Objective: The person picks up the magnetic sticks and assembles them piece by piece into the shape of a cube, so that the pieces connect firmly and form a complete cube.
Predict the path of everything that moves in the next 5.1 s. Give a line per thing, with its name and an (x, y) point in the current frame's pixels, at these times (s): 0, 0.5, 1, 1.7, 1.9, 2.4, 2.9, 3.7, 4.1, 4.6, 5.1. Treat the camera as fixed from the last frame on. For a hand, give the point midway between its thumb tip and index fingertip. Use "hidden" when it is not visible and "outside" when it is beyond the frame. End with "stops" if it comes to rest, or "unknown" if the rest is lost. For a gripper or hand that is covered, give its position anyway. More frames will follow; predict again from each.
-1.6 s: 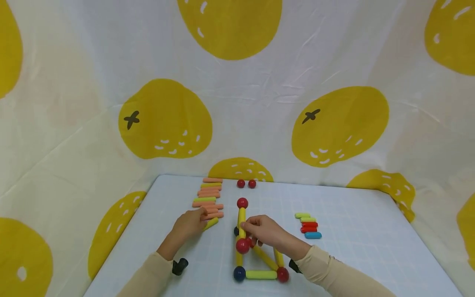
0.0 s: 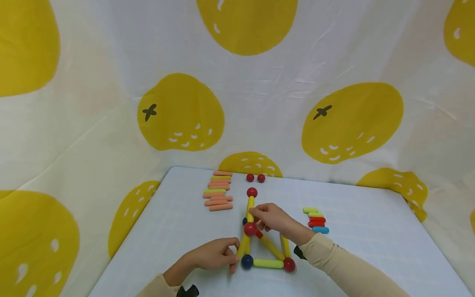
magnetic stick-and-ball cube frame: (264, 236) (264, 236) (264, 237) (264, 237) (264, 238) (261, 236) (261, 229) (266, 226) (267, 218) (271, 215) (271, 215)
long yellow magnetic stick: (243, 245) (247, 245) (247, 245) (246, 244) (246, 246) (250, 249) (262, 246) (266, 243) (268, 233) (271, 229) (271, 229)
left hand: (239, 260) (248, 256) (242, 235) (248, 219) (247, 221) (240, 230) (243, 235) (246, 237) (250, 228) (254, 222) (254, 221)
right hand: (250, 217) (250, 217) (249, 221) (261, 244) (276, 270) (287, 252) (283, 222) (282, 244) (283, 232) (287, 229) (327, 235)

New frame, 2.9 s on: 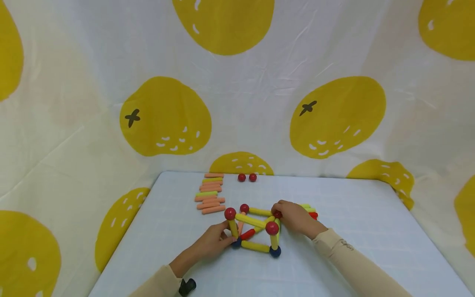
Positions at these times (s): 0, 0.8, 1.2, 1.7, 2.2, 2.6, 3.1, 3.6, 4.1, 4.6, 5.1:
magnetic stick-and-ball cube frame: (255, 229) (259, 226) (260, 218) (264, 214) stops
long yellow magnetic stick: (255, 247) (259, 244) (261, 233) (264, 229) stops
short blue magnetic stick: (314, 225) (314, 225) (314, 225) (314, 225) (314, 226) (307, 230) (276, 230) (256, 218) stops
left hand: (236, 237) (240, 238) (243, 229) (247, 222) (247, 221) (245, 203) (248, 205) (249, 206) (250, 207) (250, 207) (229, 197)
right hand: (276, 220) (276, 243) (276, 231) (280, 228) (319, 231) (310, 237) (278, 237) (256, 226) (257, 224) (280, 207) (280, 208)

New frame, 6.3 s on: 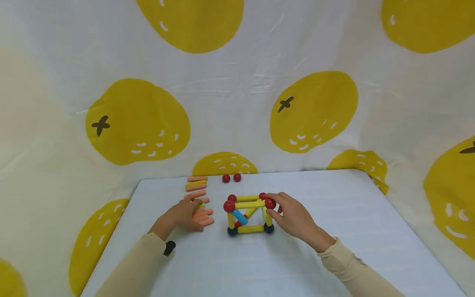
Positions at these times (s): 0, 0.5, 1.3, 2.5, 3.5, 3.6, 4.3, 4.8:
long pink magnetic stick: (200, 200) (209, 229) (257, 261) (256, 260) (262, 231) (261, 231) (258, 224) (257, 222)
long lime-green magnetic stick: (200, 206) (208, 236) (252, 268) (247, 267) stops
long pink magnetic stick: hidden (205, 243) (253, 276) (247, 275) stops
bunch of pink magnetic sticks: (203, 218) (211, 253) (258, 291) (254, 291) stops
left hand: (202, 218) (212, 253) (266, 292) (237, 211) stops
right hand: (266, 207) (264, 206) (264, 207) (277, 234) (265, 240) (265, 239) (261, 234) (262, 230)

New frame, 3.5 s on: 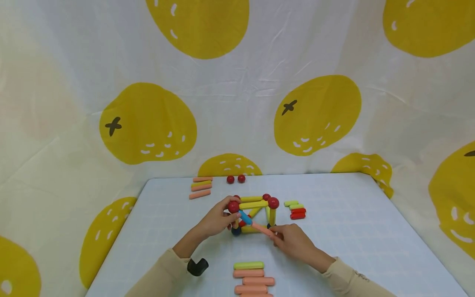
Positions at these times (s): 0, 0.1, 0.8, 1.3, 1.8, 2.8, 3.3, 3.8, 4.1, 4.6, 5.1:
short blue magnetic stick: (246, 218) (246, 218) (245, 216) (246, 214) (246, 214) (233, 200) (235, 198) (235, 197) (234, 198) hidden hidden
long pink magnetic stick: (264, 230) (264, 230) (260, 224) (260, 221) (260, 221) (239, 220) (238, 218) hidden hidden hidden hidden
long lime-green magnetic stick: (249, 266) (249, 266) (249, 266) (249, 266) (249, 266) (249, 266) (249, 266) (249, 265) (248, 264) (257, 235) (258, 214)
left hand: (240, 211) (241, 211) (240, 212) (241, 212) (235, 223) (232, 206) (222, 197) (245, 212) (251, 219) (243, 218) (240, 219)
right hand: (267, 239) (267, 239) (264, 234) (264, 230) (278, 227) (247, 252) (245, 251) (257, 270) (255, 270) (266, 239) (266, 219)

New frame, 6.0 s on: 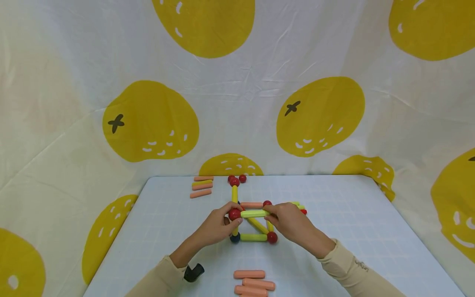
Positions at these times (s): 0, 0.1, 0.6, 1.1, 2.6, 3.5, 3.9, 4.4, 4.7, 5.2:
red magnetic ball: (243, 178) (243, 178) (243, 178) (243, 178) (243, 177) (257, 176) (273, 193) (278, 206) (276, 208) (276, 210)
right hand: (263, 219) (263, 218) (263, 218) (273, 205) (241, 178) (256, 179) (273, 196) (276, 211) (274, 213) (273, 215)

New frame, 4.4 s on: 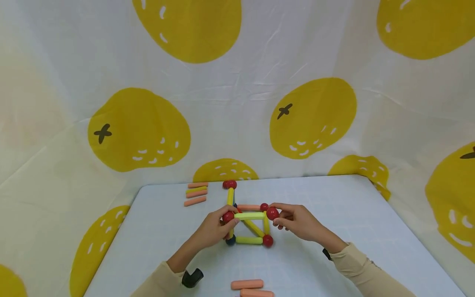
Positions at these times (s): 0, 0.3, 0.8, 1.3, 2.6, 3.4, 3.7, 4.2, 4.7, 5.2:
long pink magnetic stick: (247, 284) (247, 284) (247, 284) (247, 284) (261, 246) (272, 233) (270, 230) (269, 231) (269, 231) (269, 219)
right hand: (271, 217) (268, 219) (268, 221) (265, 259) (259, 254) (270, 241) (268, 238) (266, 239) (267, 244) (282, 229)

